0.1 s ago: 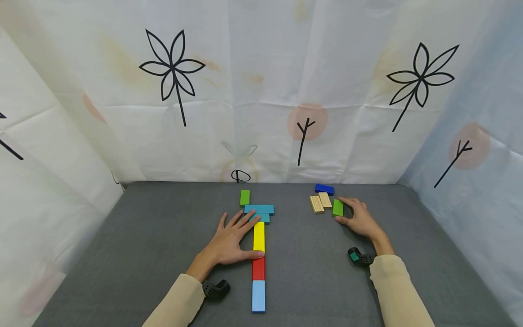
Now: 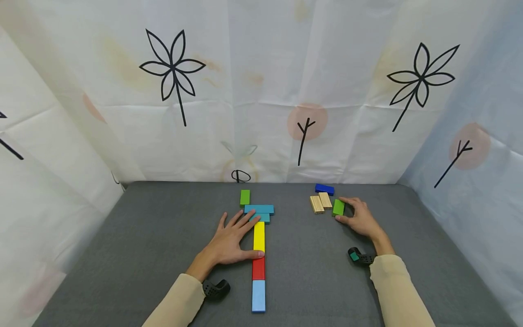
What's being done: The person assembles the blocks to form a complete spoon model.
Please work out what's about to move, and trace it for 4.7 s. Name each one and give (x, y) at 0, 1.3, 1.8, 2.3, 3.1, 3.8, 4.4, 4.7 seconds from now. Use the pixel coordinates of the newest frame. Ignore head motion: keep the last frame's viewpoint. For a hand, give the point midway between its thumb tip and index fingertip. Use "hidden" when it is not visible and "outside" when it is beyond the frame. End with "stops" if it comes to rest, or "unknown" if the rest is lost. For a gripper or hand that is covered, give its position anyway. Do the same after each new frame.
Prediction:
green block: (338, 208) (275, 196) stops
right hand: (338, 208) (274, 196) (272, 196) (273, 196) (293, 193) (323, 200) (325, 204) (325, 206)

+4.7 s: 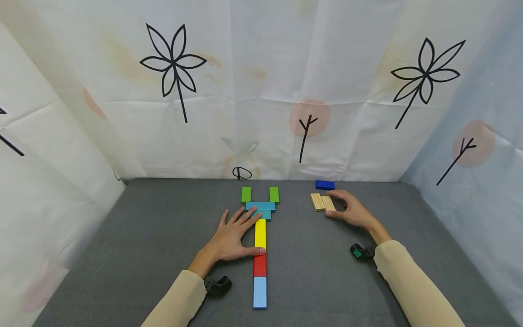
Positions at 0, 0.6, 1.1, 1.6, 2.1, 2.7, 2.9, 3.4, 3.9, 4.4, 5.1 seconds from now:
natural wood block: (328, 203) (330, 203) (317, 190) (266, 194) (260, 197) stops
natural wood block: (318, 202) (318, 202) (318, 202) (318, 202) (318, 202) (318, 202) (318, 202) (318, 202) (316, 202) (295, 194) (261, 188)
right hand: (327, 204) (330, 205) (318, 192) (266, 195) (260, 198) (262, 195) (267, 193) (304, 192) (315, 203) (294, 194) (260, 187)

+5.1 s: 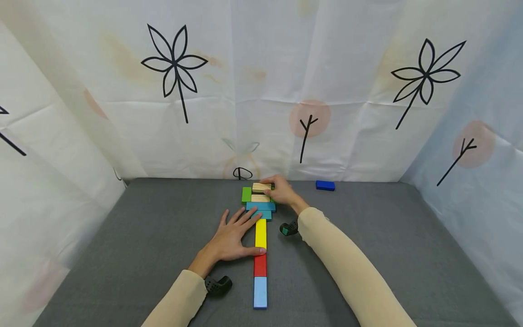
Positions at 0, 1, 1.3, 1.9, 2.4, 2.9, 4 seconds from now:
dark blue block: (325, 185) (325, 185) (325, 185) (325, 185) (326, 185) (324, 187) (264, 182)
right hand: (261, 187) (259, 190) (260, 190) (285, 186) (321, 184) (326, 189) (265, 182)

